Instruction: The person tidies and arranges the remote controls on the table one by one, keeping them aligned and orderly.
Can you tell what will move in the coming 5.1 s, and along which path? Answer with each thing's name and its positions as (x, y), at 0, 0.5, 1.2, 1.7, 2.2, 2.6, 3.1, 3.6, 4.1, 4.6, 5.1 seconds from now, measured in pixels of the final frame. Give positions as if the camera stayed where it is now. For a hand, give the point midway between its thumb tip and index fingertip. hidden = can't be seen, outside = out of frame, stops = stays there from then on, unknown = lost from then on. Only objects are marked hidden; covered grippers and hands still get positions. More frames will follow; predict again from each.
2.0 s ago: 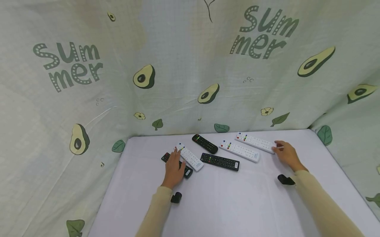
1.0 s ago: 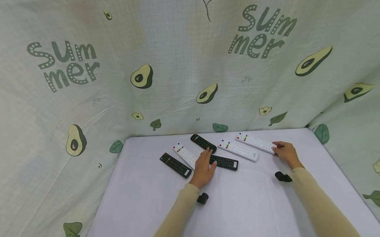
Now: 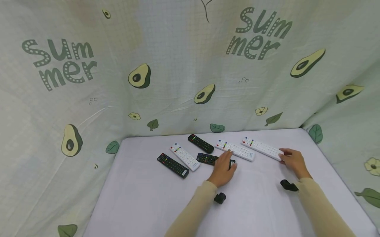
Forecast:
long white remote control: (263, 149) (269, 152) (278, 161) (282, 166) (285, 172) (284, 176) (281, 179) (265, 177) (246, 176) (225, 181) (206, 189)
left hand: (237, 159) (244, 158) (252, 160) (262, 166) (265, 172) (265, 174) (265, 175) (248, 170) (226, 167) (205, 167) (189, 170)
right hand: (286, 155) (294, 160) (303, 170) (309, 177) (313, 185) (313, 188) (307, 189) (290, 185) (268, 184) (244, 191) (222, 203)

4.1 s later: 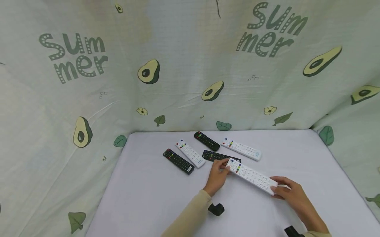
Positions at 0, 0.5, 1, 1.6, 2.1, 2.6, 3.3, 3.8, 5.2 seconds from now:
long white remote control: (252, 176) (230, 179) (212, 186) (189, 195) (181, 197) (175, 198) stops
left hand: (231, 165) (210, 165) (195, 167) (180, 173) (174, 175) (172, 175) (173, 174) (174, 171) (219, 160)
right hand: (275, 185) (249, 191) (226, 201) (198, 214) (187, 214) (179, 212) (176, 211) (191, 204) (268, 158)

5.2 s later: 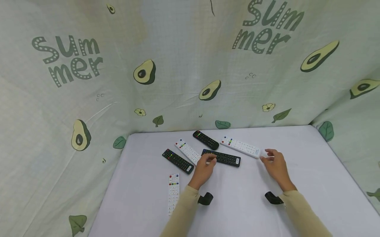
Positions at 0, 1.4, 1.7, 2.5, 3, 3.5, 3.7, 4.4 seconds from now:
white remote with blue logo: (240, 147) (245, 148) (246, 149) (254, 153) (252, 155) (243, 161) (238, 166) (219, 180)
left hand: (218, 159) (228, 148) (230, 146) (239, 146) (236, 145) (225, 149) (219, 152) (205, 161)
right hand: (267, 156) (266, 153) (268, 155) (275, 159) (275, 163) (264, 171) (257, 176) (233, 196)

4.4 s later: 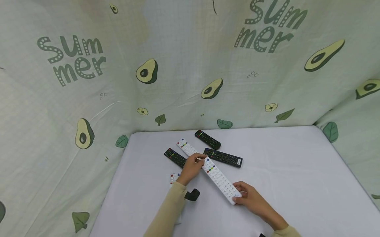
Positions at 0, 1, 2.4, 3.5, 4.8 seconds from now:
white remote with blue logo: (221, 180) (202, 200) (198, 207) stops
long black remote with white sticker: (223, 157) (223, 157) (223, 157) (225, 157) (231, 161)
left hand: (207, 160) (196, 176) (197, 176) (213, 153) (219, 151)
right hand: (235, 196) (211, 216) (209, 203) (243, 160) (249, 166)

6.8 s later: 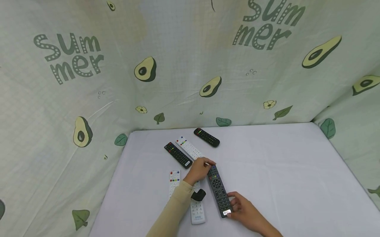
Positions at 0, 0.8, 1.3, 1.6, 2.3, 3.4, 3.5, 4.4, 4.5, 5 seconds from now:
rounded black remote control: (207, 137) (207, 137) (207, 137) (207, 137) (207, 137) (208, 138) (207, 138) (210, 140) (211, 140) (215, 143)
left hand: (215, 168) (217, 172) (218, 173) (217, 170) (208, 152) (199, 135) (198, 134) (199, 133) (199, 134) (202, 137)
right hand: (229, 209) (225, 212) (225, 208) (227, 191) (229, 154) (220, 142) (220, 142) (224, 144) (225, 145) (230, 148)

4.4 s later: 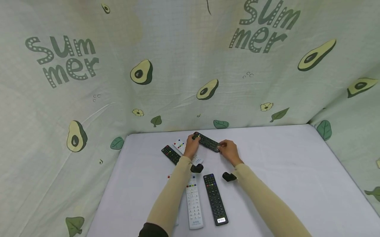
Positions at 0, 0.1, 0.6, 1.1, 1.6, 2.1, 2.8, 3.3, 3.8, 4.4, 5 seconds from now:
rounded black remote control: (207, 142) (208, 142) (213, 146) (220, 154) (228, 167) (233, 180) (233, 189) (234, 192) (235, 193) (235, 196) (235, 196)
left hand: (196, 136) (197, 136) (199, 139) (205, 147) (213, 155) (222, 163) (228, 170) (231, 172) (230, 172) (209, 158) (186, 148)
right hand: (221, 147) (222, 147) (228, 150) (237, 161) (242, 178) (244, 194) (242, 204) (243, 205) (244, 202) (229, 178) (209, 163)

